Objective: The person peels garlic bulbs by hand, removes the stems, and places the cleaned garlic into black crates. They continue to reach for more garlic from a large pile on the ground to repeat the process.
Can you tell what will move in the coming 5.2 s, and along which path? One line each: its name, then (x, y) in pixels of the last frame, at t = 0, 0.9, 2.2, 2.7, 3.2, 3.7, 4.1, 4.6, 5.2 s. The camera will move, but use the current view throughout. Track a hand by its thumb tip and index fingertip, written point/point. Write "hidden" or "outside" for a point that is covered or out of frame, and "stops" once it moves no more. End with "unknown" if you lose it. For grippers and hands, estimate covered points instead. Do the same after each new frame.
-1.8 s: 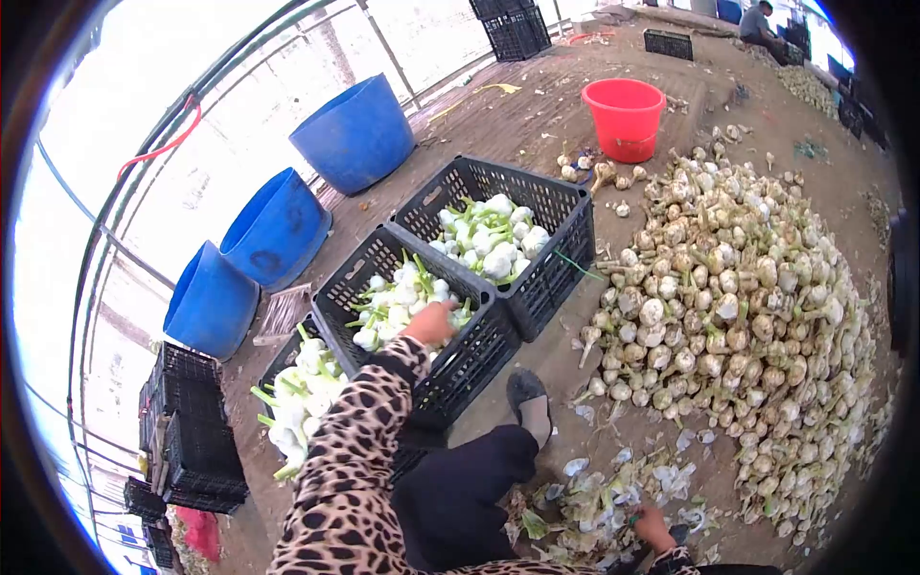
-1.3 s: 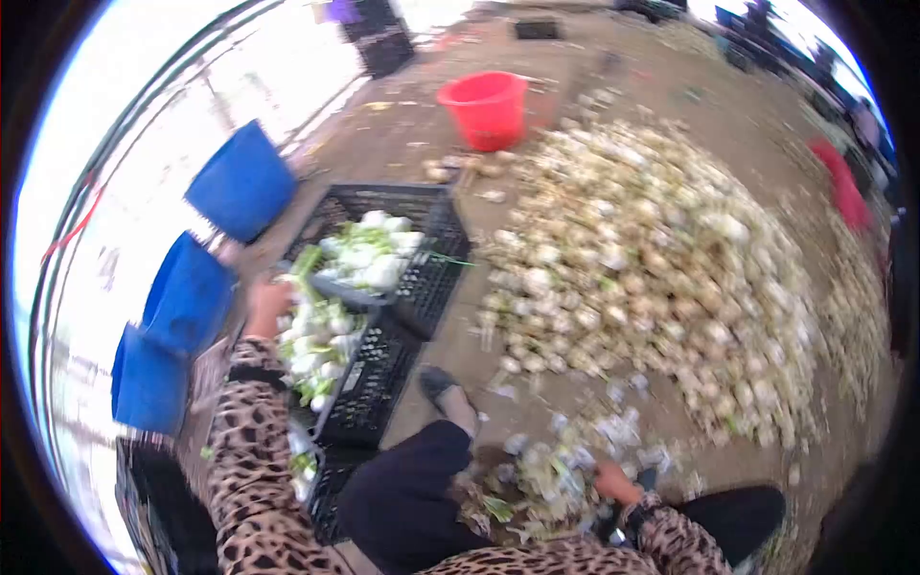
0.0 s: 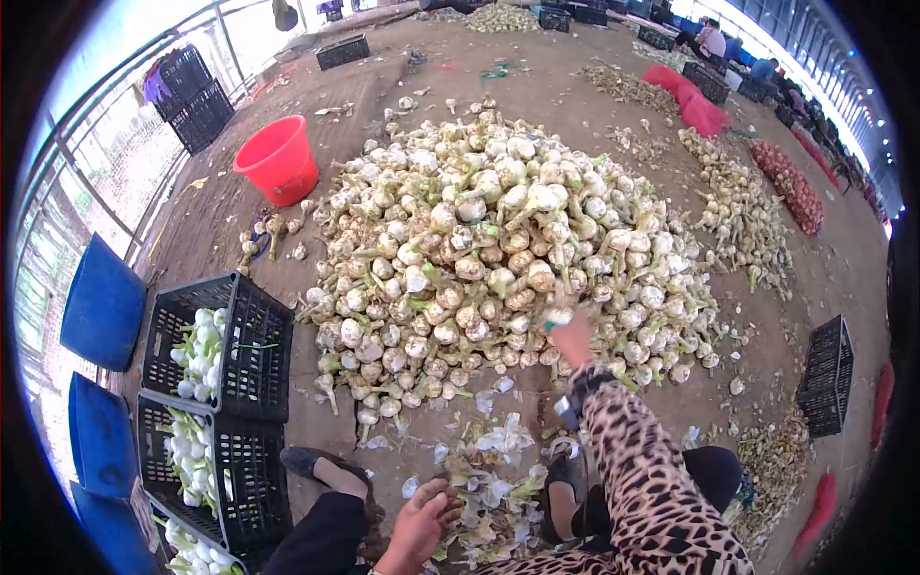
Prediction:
garlic bulb with stem: (559, 315) (466, 567) (483, 536) (502, 531) (501, 544) (474, 535) (471, 540) (491, 548) (501, 550)
left hand: (440, 496)/(443, 484) outside/(450, 541) (499, 550)/(465, 526) (499, 540)/(489, 504) (488, 551)/(504, 516) (458, 551)/(475, 513) (459, 549)/(470, 517) (466, 558)/(488, 529) (485, 561)/(495, 524)
right hand: (547, 328)/(572, 315) outside/(492, 542) (507, 528)/(505, 517) (535, 525)/(537, 516) (528, 521)/(523, 514) (560, 487)/(560, 455) (503, 550)/(498, 540) (546, 492)/(546, 474) (548, 495)/(549, 484)

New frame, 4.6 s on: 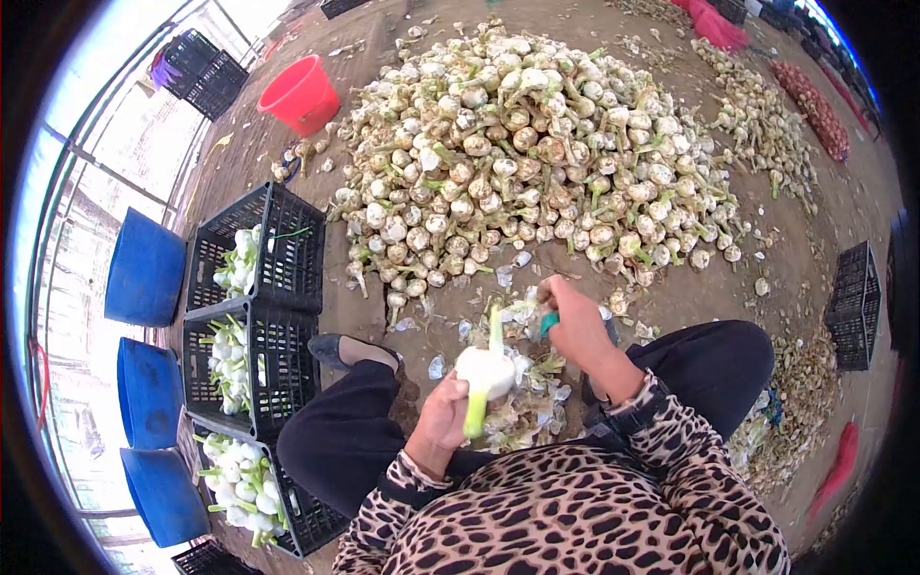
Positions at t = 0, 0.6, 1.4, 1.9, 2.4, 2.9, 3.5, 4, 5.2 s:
garlic bulb with stem: (486, 372) (496, 376) (480, 356) (475, 361) (464, 361) (480, 374) (473, 370) (469, 365) hidden
left hand: (458, 378)/(485, 355) (476, 380)/(491, 348) (459, 358)/(479, 343) (465, 367)/(483, 347) (451, 356)/(470, 341) (487, 381)/(481, 352) (492, 389)/(474, 354) (480, 380)/(465, 342) (425, 340)/(429, 331)
right hand: (542, 316)/(540, 295) (543, 317)/(542, 303) (520, 342)/(512, 324) (517, 339)/(511, 326) (495, 355)/(488, 337) (527, 336)/(521, 321) (508, 359)/(497, 343) (512, 346)/(499, 332) (622, 301)/(627, 300)

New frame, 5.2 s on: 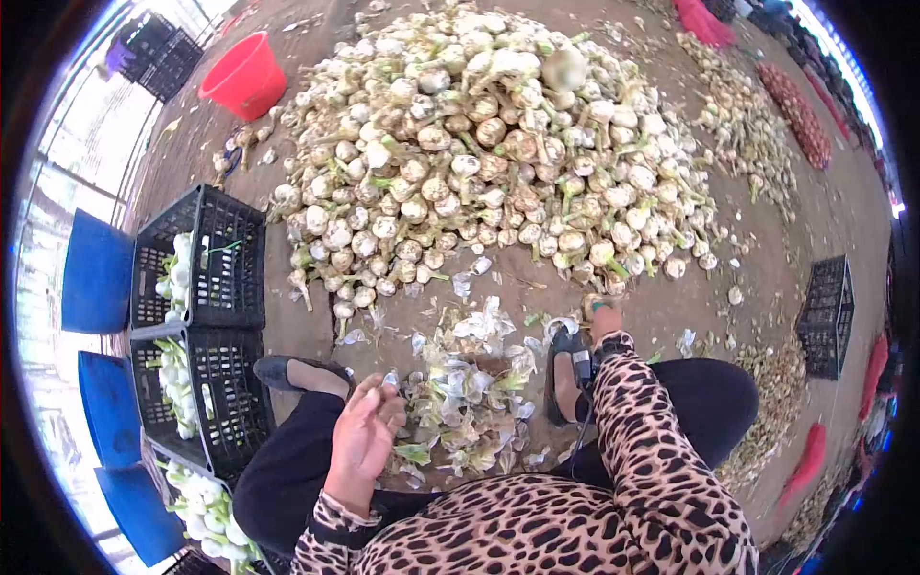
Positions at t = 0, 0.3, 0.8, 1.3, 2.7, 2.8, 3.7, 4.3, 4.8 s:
garlic bulb with stem: (597, 303) (581, 301) (414, 391) (410, 454) (400, 449) (403, 453) (373, 444) (425, 472) (392, 472)
left hand: (372, 395)/(376, 381) (400, 405)/(404, 390) (403, 393)/(404, 368) (439, 461)/(392, 415) (387, 435)/(405, 401) (385, 438)/(411, 403) (363, 425)/(386, 400) (434, 487)/(420, 423) (413, 470)/(398, 421)
right hand: (590, 312)/(596, 311) (575, 313)/(574, 307) (443, 366)/(428, 357) (425, 437)/(425, 422) (434, 420)/(432, 400) (437, 420)/(433, 405) (426, 430)/(416, 411) (457, 384)/(451, 372) (439, 419)/(425, 396)

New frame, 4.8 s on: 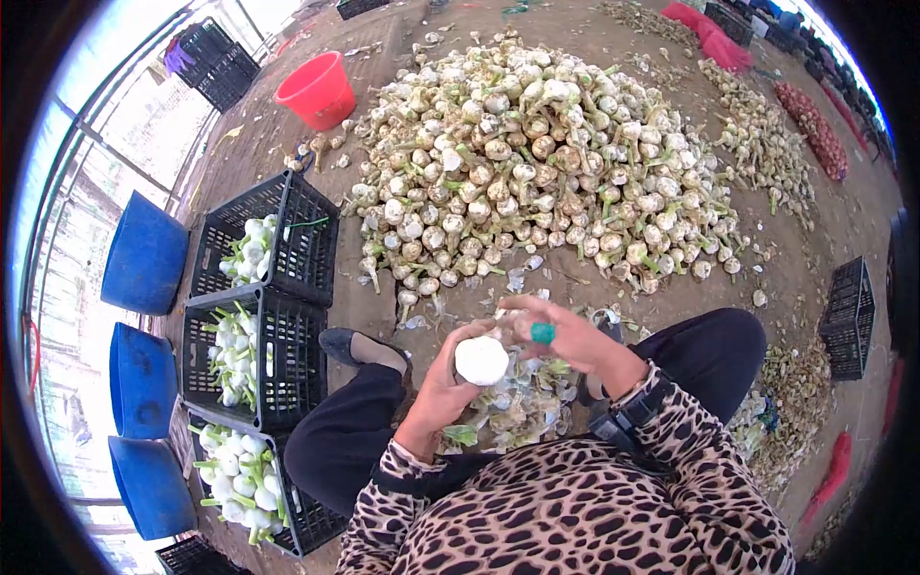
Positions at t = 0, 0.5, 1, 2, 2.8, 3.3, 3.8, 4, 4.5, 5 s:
garlic bulb with stem: (482, 361) (439, 335) (379, 306) hidden hidden hidden hidden hidden hidden hidden
garlic bulb with stem: hidden hidden hidden (541, 166) (466, 336) (469, 346) (469, 338) (474, 338) (476, 342) (480, 347)
left hand: (490, 382)/(484, 329) (452, 361)/(443, 325) (379, 318)/(380, 295) (459, 330)/(459, 320) (488, 357)/(448, 313) (497, 367)/(452, 320) (481, 352)/(460, 317) (454, 338)/(467, 321) (451, 336)/(471, 317) (457, 347)/(472, 322)
right hand: (518, 330)/(504, 317) (501, 371)/(496, 345) (508, 356)/(498, 351) (539, 185)/(550, 158) (493, 327)/(493, 312) (485, 331)/(480, 324) (495, 327)/(490, 312) (498, 321)/(490, 305) (495, 323)/(500, 318) (552, 291)/(549, 274)

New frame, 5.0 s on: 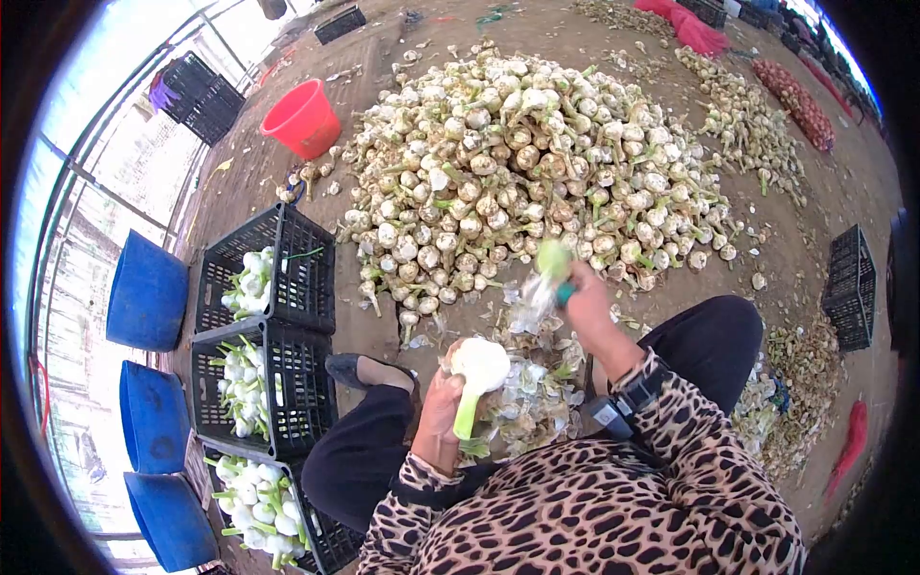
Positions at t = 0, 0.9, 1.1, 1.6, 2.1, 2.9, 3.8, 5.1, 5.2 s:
left hand: (456, 365)/(469, 339) (463, 363)/(472, 347) (457, 360)/(466, 344) (470, 372)/(473, 348) (487, 382)/(470, 348) (486, 386)/(467, 340) (496, 397)/(480, 354) (427, 355)/(425, 340) (449, 358)/(448, 345)
right hand: (545, 301)/(541, 285) (501, 355)/(492, 341) (497, 353)/(493, 338) (508, 342)/(502, 330) (501, 361)/(490, 342) (499, 356)/(493, 337) (512, 344)/(509, 334) (556, 339)/(554, 332) (556, 317)/(558, 305)

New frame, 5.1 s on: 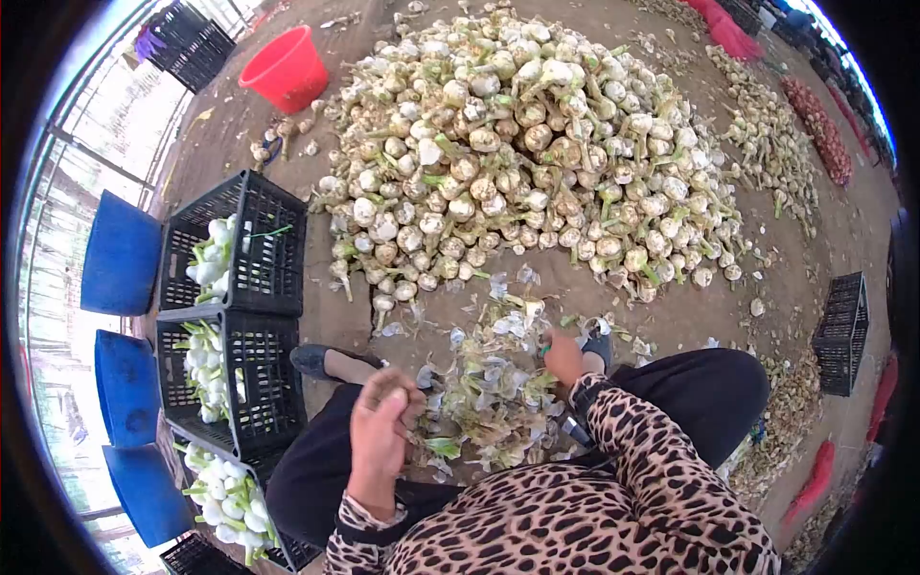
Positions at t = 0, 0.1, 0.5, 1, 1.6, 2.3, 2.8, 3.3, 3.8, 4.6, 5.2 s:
small garlic bulb with stem: (536, 313) (536, 313) (477, 321) (442, 389) (451, 412) (455, 398) (449, 399) (437, 394) (451, 420) (436, 415) (437, 408)
left hand: (397, 393)/(396, 373) (423, 393)/(423, 374) (425, 381)/(425, 362) (447, 412)/(426, 375) (468, 437)/(428, 404) (468, 425)/(432, 394) (440, 419)/(428, 386) (442, 411)/(429, 375) (429, 430)/(436, 387) (427, 417)/(440, 389) (435, 418)/(434, 385)
right hand: (543, 351)/(542, 342) (547, 326)/(551, 312) (485, 324)/(487, 310) (474, 385)/(470, 372) (457, 408)/(459, 407) (471, 395)/(470, 392) (486, 395)/(483, 374) (463, 396)/(467, 369) (535, 336)/(533, 315) (475, 423)/(470, 413) (475, 423)/(474, 409)

